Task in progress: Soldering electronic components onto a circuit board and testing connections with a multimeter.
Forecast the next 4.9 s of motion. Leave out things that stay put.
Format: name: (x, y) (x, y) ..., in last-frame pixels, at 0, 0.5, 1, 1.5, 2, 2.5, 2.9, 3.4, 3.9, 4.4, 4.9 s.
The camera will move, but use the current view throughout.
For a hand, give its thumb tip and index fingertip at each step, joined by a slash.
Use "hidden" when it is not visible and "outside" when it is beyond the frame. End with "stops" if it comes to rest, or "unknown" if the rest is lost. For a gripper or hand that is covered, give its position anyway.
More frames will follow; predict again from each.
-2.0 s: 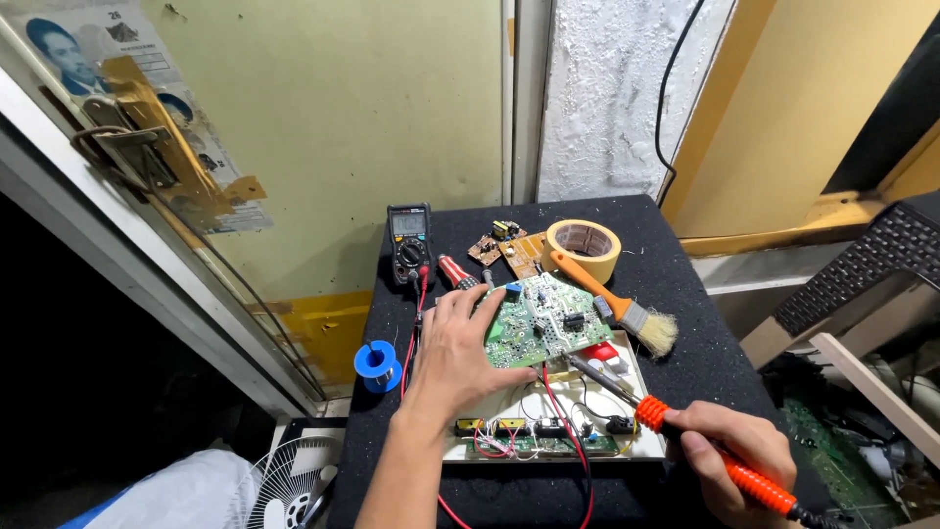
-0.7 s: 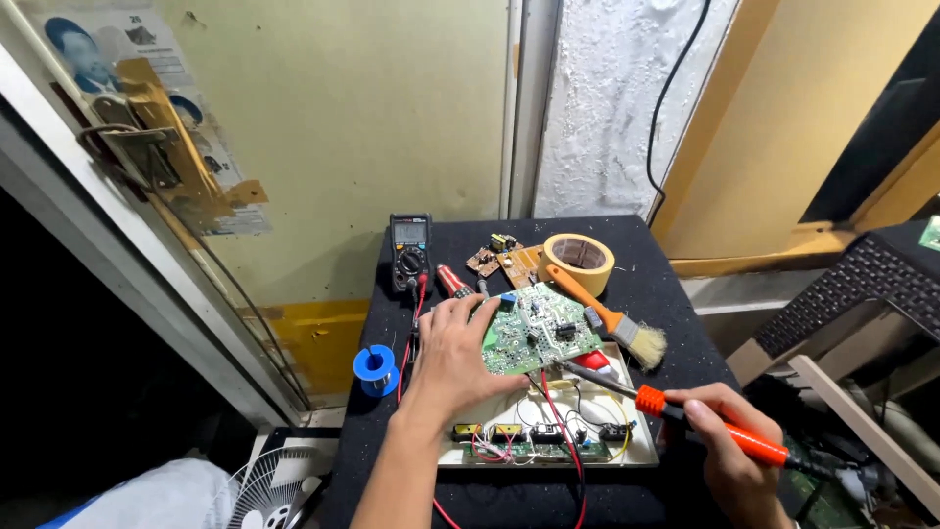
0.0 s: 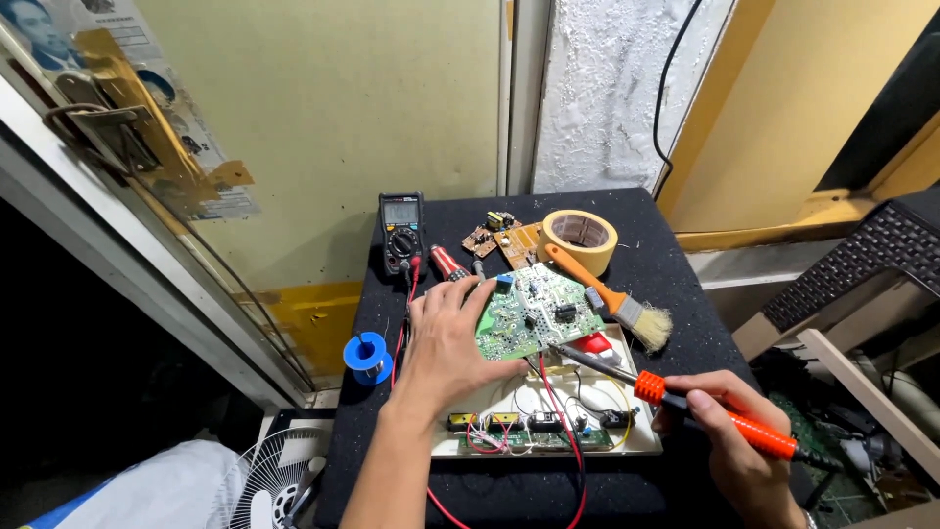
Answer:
orange soldering iron: (677, 403) (680, 405) (681, 407) (670, 407) (671, 409) (670, 408) (720, 407) (702, 411) (674, 416) (679, 415) (683, 418)
right hand: (693, 394)/(669, 389) (695, 398)/(670, 390) (697, 403)/(675, 391) (687, 406)/(665, 395) (687, 407)/(666, 397) (686, 407)/(666, 397) (747, 412)/(722, 387) (722, 414)/(700, 393) (689, 422)/(670, 404) (692, 415)/(673, 401) (696, 420)/(679, 405)

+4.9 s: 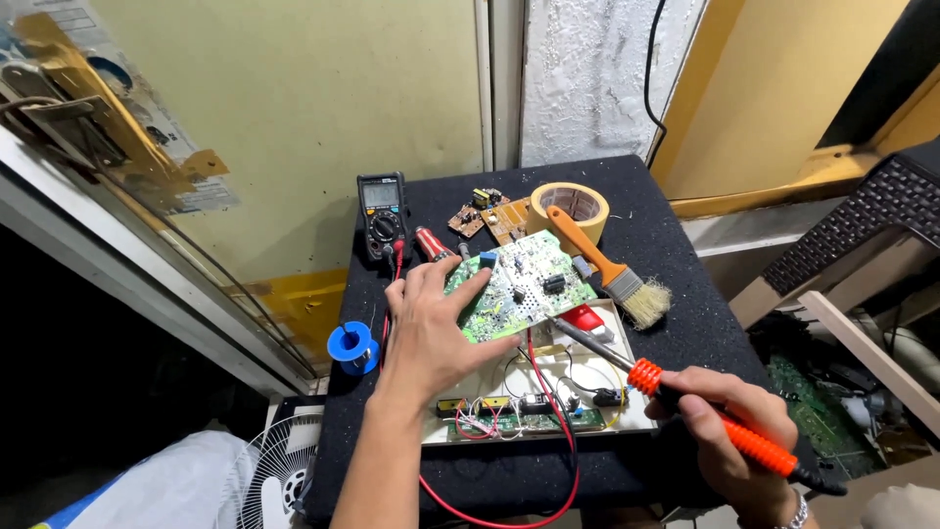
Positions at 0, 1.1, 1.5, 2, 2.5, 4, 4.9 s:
orange soldering iron: (674, 395) (713, 363) (728, 333) (625, 230) (586, 231) stops
large green circuit board: (520, 287) (520, 286) (525, 277) (536, 266) (503, 268) stops
yellow and black screwdriver: hidden hidden hidden hidden (394, 402) hidden (468, 389)
left hand: (518, 340)/(489, 271) (514, 333)/(485, 267) (504, 317)/(492, 280) (488, 265)/(481, 251) (439, 274)/(420, 248) (400, 421)/(399, 415) (489, 409)/(469, 402)
right hand: (687, 398)/(670, 383) (742, 385)/(714, 341) (708, 355)/(713, 318) (599, 286)/(611, 217) (568, 264)/(566, 221) (575, 270)/(571, 222) (571, 262)/(568, 222)

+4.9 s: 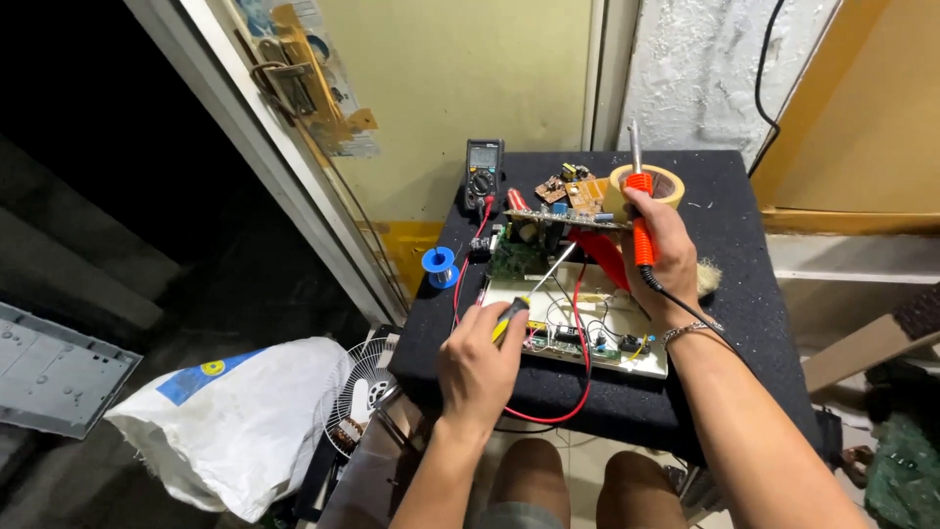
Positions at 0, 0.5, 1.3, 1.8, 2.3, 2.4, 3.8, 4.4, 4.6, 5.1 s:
orange soldering iron: (640, 200) (637, 197) (636, 201) (635, 202) (638, 204) (640, 204) (701, 277) (681, 288) stops
yellow and black screwdriver: (517, 307) (525, 287) (543, 312) stops
left hand: (526, 315)/(514, 310) (530, 297)/(517, 294) (574, 244)/(566, 235) (571, 235)/(563, 238) (578, 246)/(573, 243) (573, 251)/(567, 243) (586, 259)/(576, 250) (578, 258)/(575, 252) stops
right hand: (626, 225)/(625, 187) (627, 224)/(624, 186) (618, 236)/(616, 191) (623, 231)/(615, 190) (628, 237)/(618, 191) (624, 239)/(617, 193) (726, 274)/(705, 257) (705, 279)/(678, 283) stops

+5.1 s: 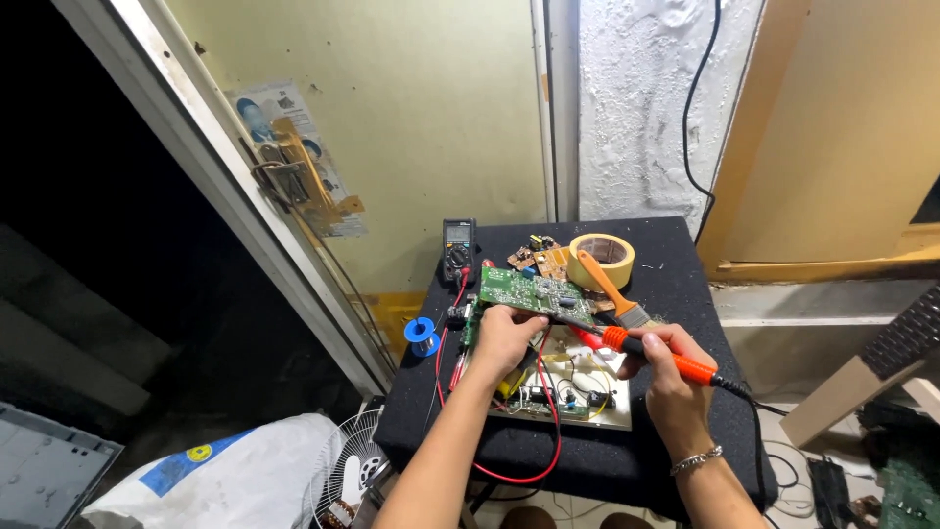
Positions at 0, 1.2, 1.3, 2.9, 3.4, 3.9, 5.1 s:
orange soldering iron: (630, 345) (627, 348) (626, 348) (674, 322) (678, 321) (664, 319) (644, 322)
right hand: (649, 336)/(628, 342) (643, 342)/(624, 344) (641, 342)/(622, 344) (662, 327)/(664, 309) (663, 329)/(673, 309) (650, 330)/(655, 310) (615, 339)/(630, 309)

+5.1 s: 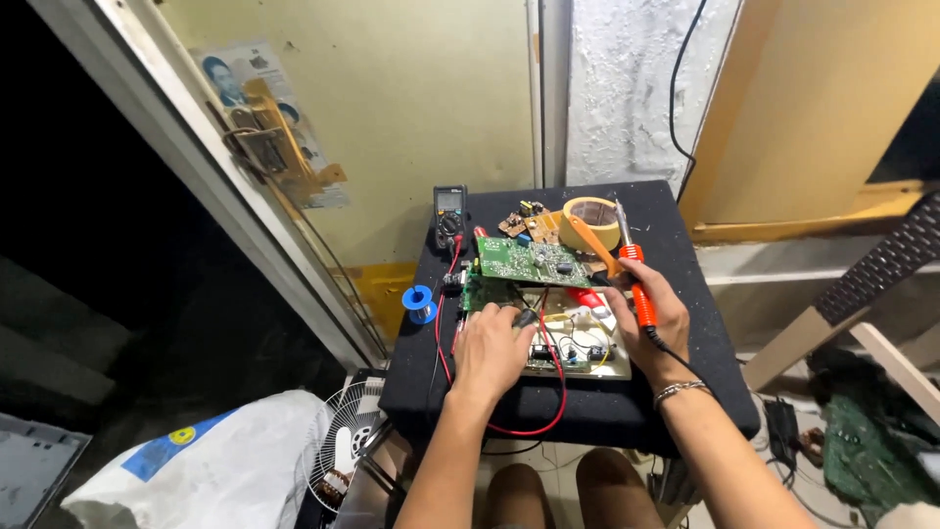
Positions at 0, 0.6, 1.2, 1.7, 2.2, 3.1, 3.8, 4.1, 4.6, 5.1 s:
orange soldering iron: (636, 270) (639, 267) (631, 273) (629, 267) (627, 264) (717, 258) (582, 261) (588, 263) (597, 258) (599, 259)
yellow and black screwdriver: (524, 319) (518, 321) (545, 326) (538, 334) (530, 345) (530, 345) hidden hidden hidden hidden
red-handled pliers: (585, 298) (585, 298) (585, 298) (585, 298) (582, 293) (622, 286) (474, 298) (494, 309) (502, 318) (518, 304)
left hand: (531, 329)/(518, 317) (532, 336)/(512, 316) (529, 331)/(525, 315) (527, 307)/(516, 288) (518, 291)/(517, 272) (632, 303)/(623, 254) (483, 307)/(476, 297) (500, 322)/(494, 307) (508, 332)/(507, 311) (522, 318)/(518, 301)
right hand: (608, 288)/(622, 259) (614, 287)/(628, 258) (607, 306)/(618, 264) (617, 311)/(616, 257) (608, 313)/(614, 255) (658, 274)/(718, 252) (569, 314)/(572, 253) (573, 318)/(573, 254) (579, 312)/(582, 250) (584, 297)/(587, 254)

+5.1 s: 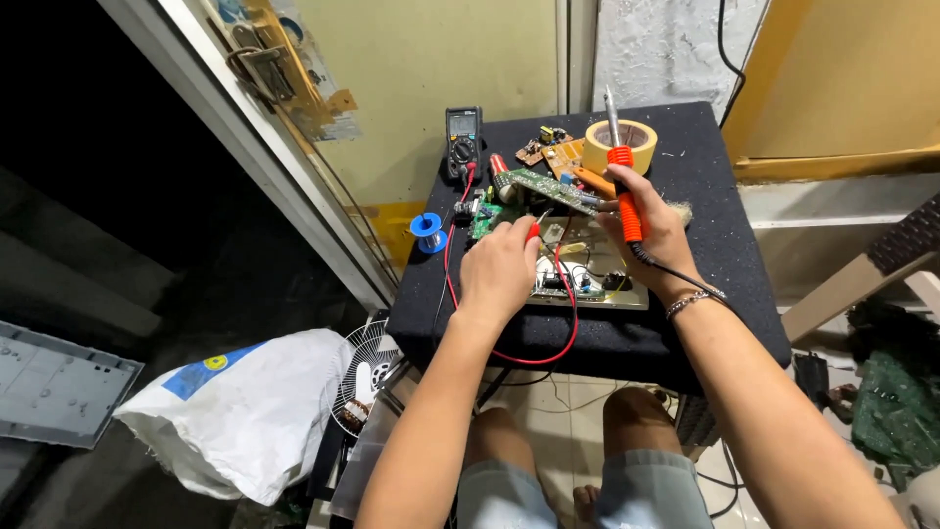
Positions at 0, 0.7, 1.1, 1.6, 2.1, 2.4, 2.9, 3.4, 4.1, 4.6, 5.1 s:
orange soldering iron: (624, 173) (624, 173) (624, 175) (622, 175) (664, 184) (682, 218) (661, 241) (654, 243) (639, 250) stops
right hand: (604, 218)/(611, 167) (600, 217)/(611, 166) (602, 218)/(611, 167) (600, 221)/(609, 170) (669, 179)/(655, 169) (705, 209)/(683, 209) (675, 235)/(659, 230) (664, 240)/(649, 231) (644, 251)/(636, 239) stops

